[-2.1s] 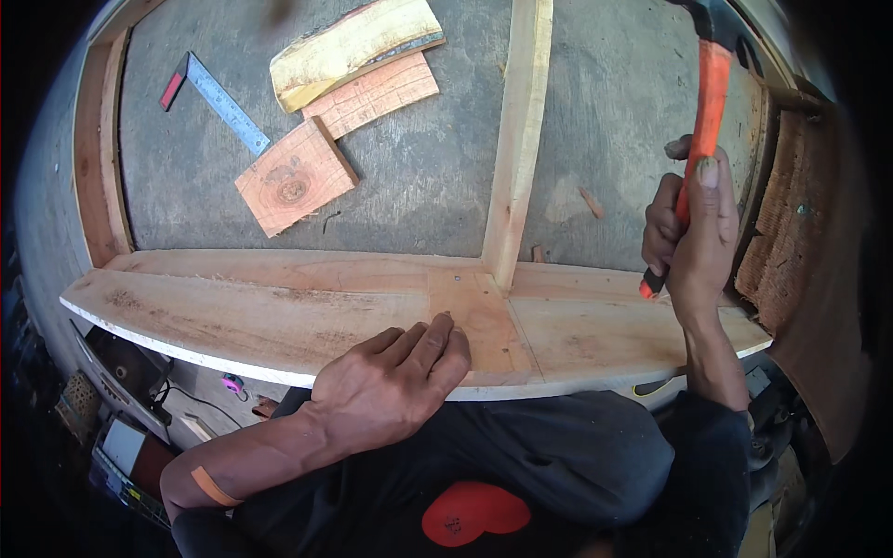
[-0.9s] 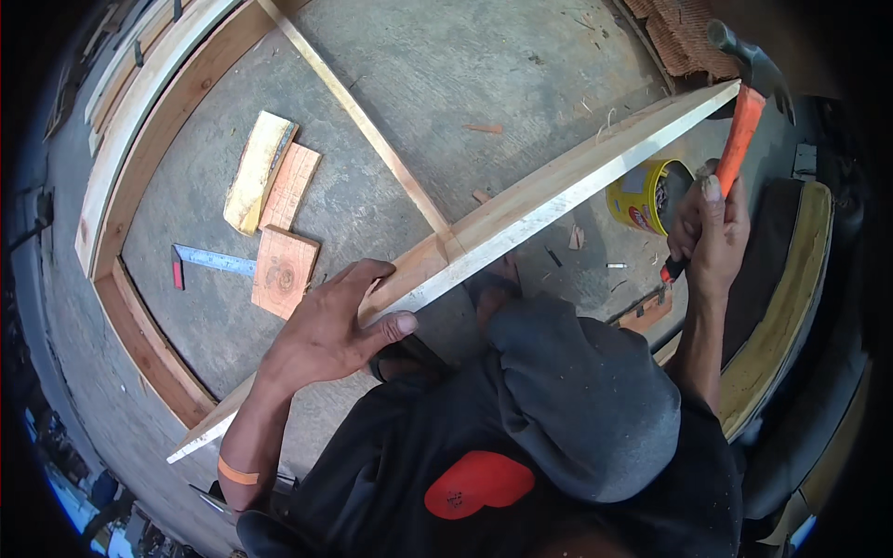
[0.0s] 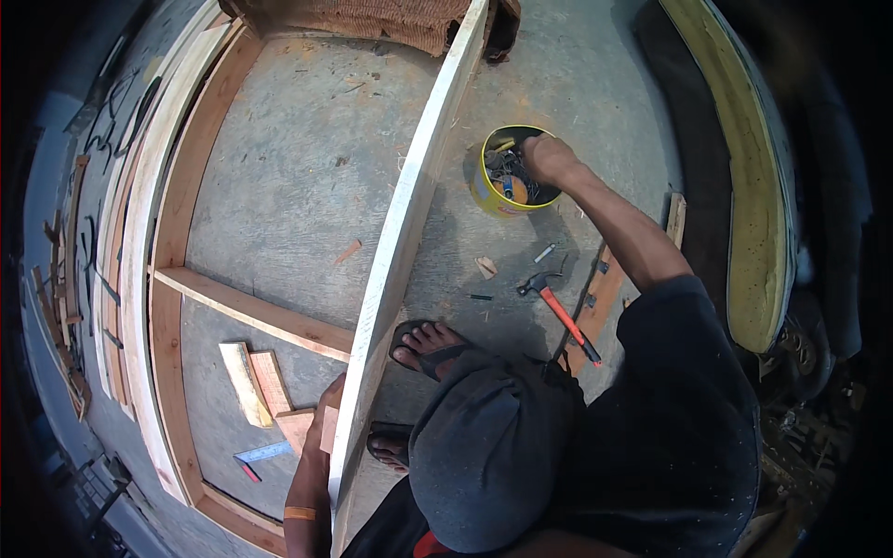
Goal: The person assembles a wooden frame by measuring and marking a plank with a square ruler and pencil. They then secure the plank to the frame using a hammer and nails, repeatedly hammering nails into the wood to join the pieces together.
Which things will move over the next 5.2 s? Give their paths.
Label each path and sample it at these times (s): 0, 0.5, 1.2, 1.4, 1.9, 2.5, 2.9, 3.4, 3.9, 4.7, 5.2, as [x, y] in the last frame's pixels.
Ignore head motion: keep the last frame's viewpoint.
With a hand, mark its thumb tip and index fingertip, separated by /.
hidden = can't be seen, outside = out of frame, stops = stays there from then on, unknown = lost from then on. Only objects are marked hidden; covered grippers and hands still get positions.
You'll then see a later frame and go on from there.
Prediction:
claw hammer with orange handle: [561, 312] [561, 312] [546, 308] [572, 307] [557, 320] [365, 296] [361, 320] [369, 324] [367, 324] [359, 297] [363, 351]
small metal nail: hidden [536, 174] [310, 319] [353, 321] [369, 341] [374, 341] [373, 339] [375, 343] [363, 340] [352, 347] [352, 347]
left hand: [348, 365]/[372, 372] [318, 357]/[322, 355] [319, 319]/[322, 316] [360, 326]/[361, 324] [376, 345]/[376, 342] [383, 351]/[384, 351] [383, 354]/[389, 353] [383, 357]/[393, 354] [380, 354]/[381, 347] [399, 462]/[374, 412] [406, 470]/[379, 415]
right hand: [533, 159]/[532, 156] [541, 178]/[541, 175] [538, 283]/[546, 265] [572, 312]/[580, 289] [545, 339]/[547, 326] [354, 350]/[379, 302] [343, 350]/[373, 326] [351, 353]/[382, 328] [357, 336]/[384, 330] [346, 304]/[376, 324] [356, 366]/[380, 363]

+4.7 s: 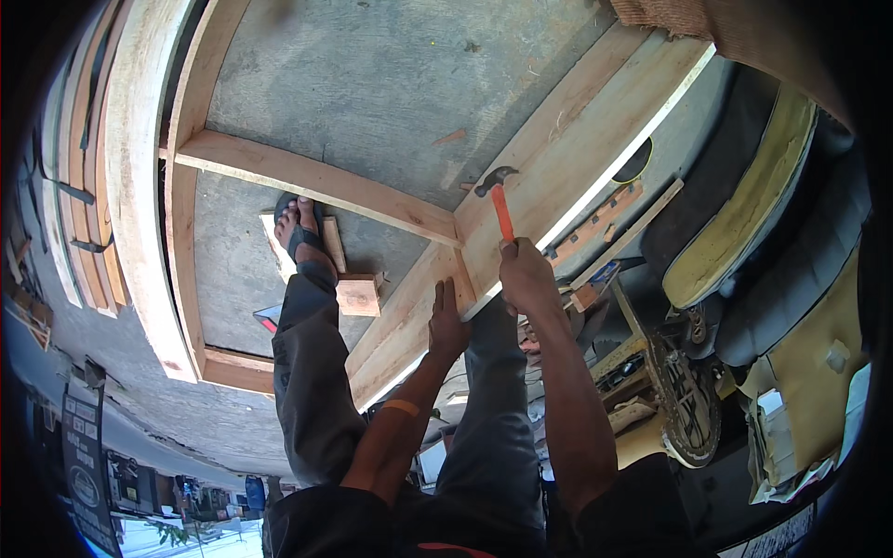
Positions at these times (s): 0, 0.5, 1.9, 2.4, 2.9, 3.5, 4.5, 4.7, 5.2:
claw hammer with orange handle: [504, 220] [478, 249] [507, 236] [563, 171] [492, 252] [520, 235] [559, 169] [562, 173] [490, 211]
right hand: [509, 237]/[515, 247] [488, 270]/[499, 265] [511, 250]/[516, 260] [534, 222]/[533, 237] [501, 258]/[509, 264] [515, 255]/[525, 259] [556, 200]/[548, 209] [559, 205]/[548, 213] [508, 230]/[518, 223]

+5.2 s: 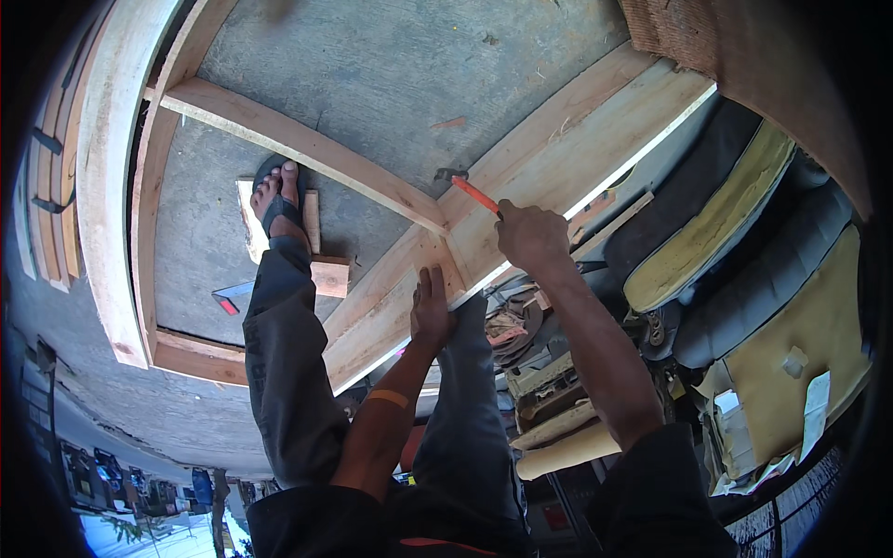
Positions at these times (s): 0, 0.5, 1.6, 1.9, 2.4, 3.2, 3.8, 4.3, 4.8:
claw hammer with orange handle: [484, 199] [470, 187] [472, 184] [470, 178] [473, 182] [454, 161] hidden [424, 56] [503, 101]
long pale loose plank: [116, 92] [116, 92] [116, 92] [116, 92] [116, 92] [116, 92] [116, 92] [126, 32] hidden
left hand: [450, 310]/[434, 266] [447, 312]/[435, 266] [446, 312]/[431, 270] [452, 309]/[431, 271] [455, 307]/[432, 271] [453, 310]/[438, 262] [458, 334]/[448, 300] outside unknown
right hand: [502, 220]/[510, 215] [497, 188]/[491, 179] [477, 157]/[496, 156] [472, 151]/[494, 149] [465, 137]/[479, 138] [476, 168]/[491, 167] unknown

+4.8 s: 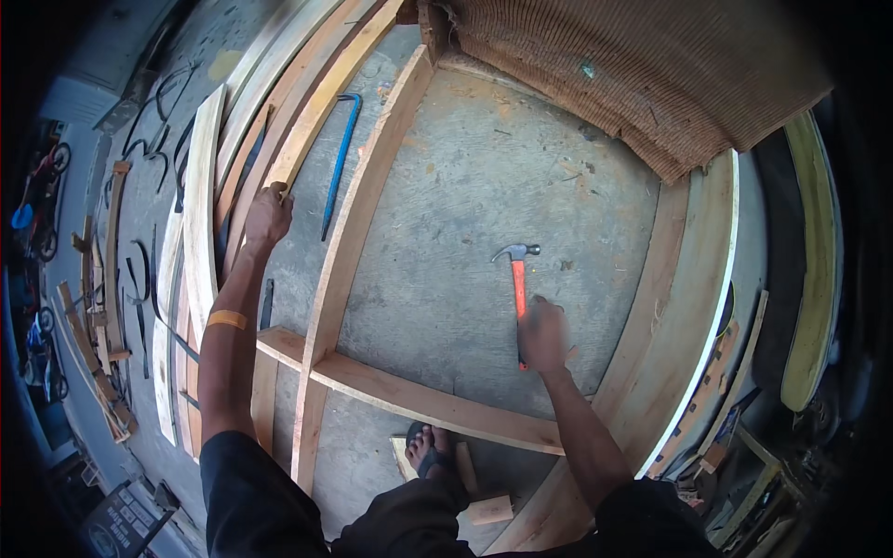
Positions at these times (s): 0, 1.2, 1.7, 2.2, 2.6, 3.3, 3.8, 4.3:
blue crowbar: [338, 165] [611, 374] [630, 372] [604, 366] [586, 367] [441, 342] [474, 294] [473, 293]
small metal nail: hidden [620, 438] [639, 431] [634, 430] [626, 429] hidden hidden hidden
left hand: [288, 199]/[275, 189] [574, 346]/[581, 331] [617, 337]/[621, 326] [591, 330]/[598, 319] [570, 354]/[568, 323] [400, 359]/[363, 362] [512, 339]/[519, 330] [539, 412]/[548, 401]
right hand: [525, 322]/[539, 297] [696, 369]/[714, 343] [675, 383]/[697, 359] [673, 387]/[688, 362] [666, 382]/[695, 350] [674, 380]/[695, 351] [711, 363]/[716, 345] [520, 290]/[527, 284]

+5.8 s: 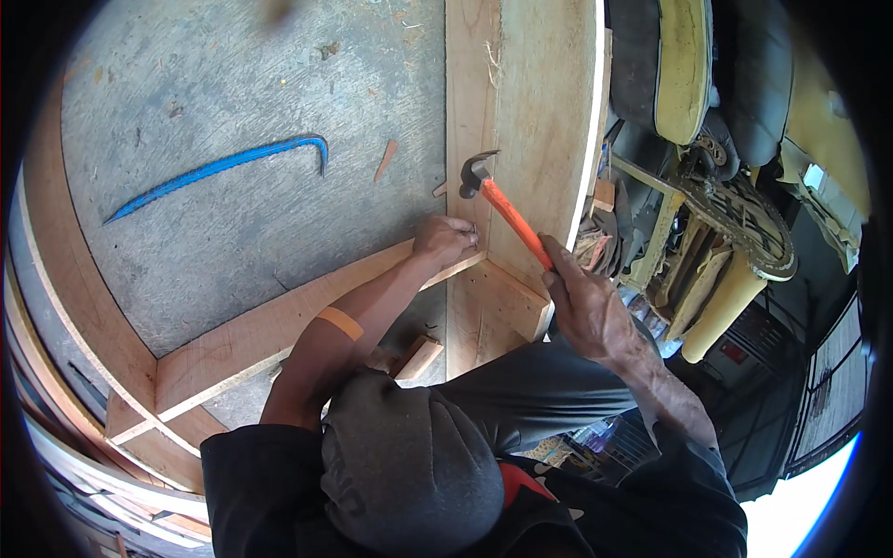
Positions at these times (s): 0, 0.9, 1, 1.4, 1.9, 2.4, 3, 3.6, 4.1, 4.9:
claw hammer with orange handle: [522, 229] [511, 217] [507, 207] [505, 215] [512, 231] [520, 152] [502, 239] [595, 47] [507, 261] [509, 252]
left hand: [472, 239]/[471, 233] [470, 239]/[466, 234] [470, 239]/[465, 234] [472, 240]/[466, 236] [421, 278]/[404, 250] [414, 280]/[405, 253] [418, 279]/[407, 252] [420, 272]/[407, 251] [425, 279]/[411, 258] [426, 277]/[412, 256]
right hand: [552, 279]/[549, 237] [534, 262]/[534, 225] [533, 257]/[533, 220] [534, 250]/[528, 218] [538, 233]/[537, 216] [555, 189]/[561, 168] [546, 245]/[559, 227] [581, 144]/[599, 127] [537, 246]/[551, 232] [528, 236]/[538, 224]

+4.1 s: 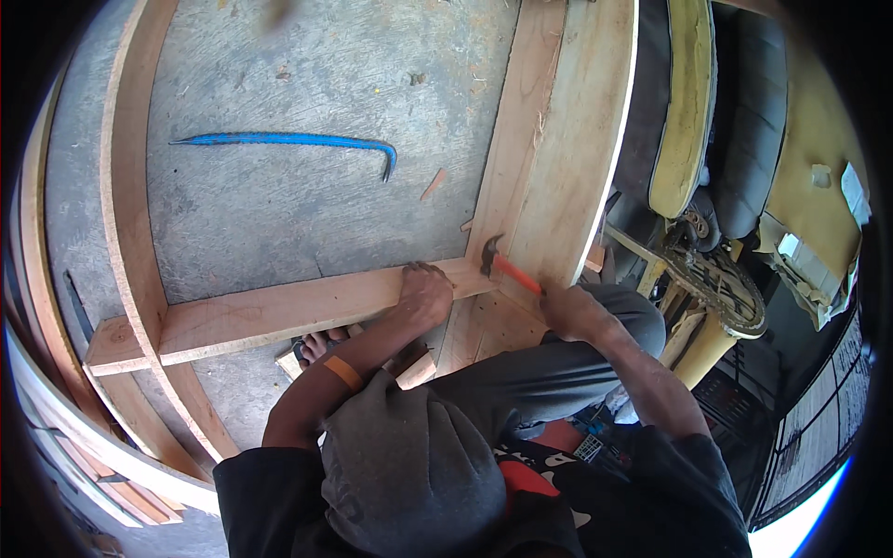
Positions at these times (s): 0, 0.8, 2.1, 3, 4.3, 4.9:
claw hammer with orange handle: [525, 279] [527, 272] [531, 276] [531, 266] [633, 308] [615, 315]
left hand: [439, 294]/[428, 274] [441, 292]/[430, 272] [442, 293]/[431, 277] [435, 298]/[431, 277] [517, 347]/[530, 336] [597, 147]/[554, 83]
right hand: [549, 271]/[559, 263] [542, 262]/[550, 255] [545, 287]/[550, 277] [539, 294]/[550, 289] [632, 338]/[621, 341] [616, 345]/[605, 350]

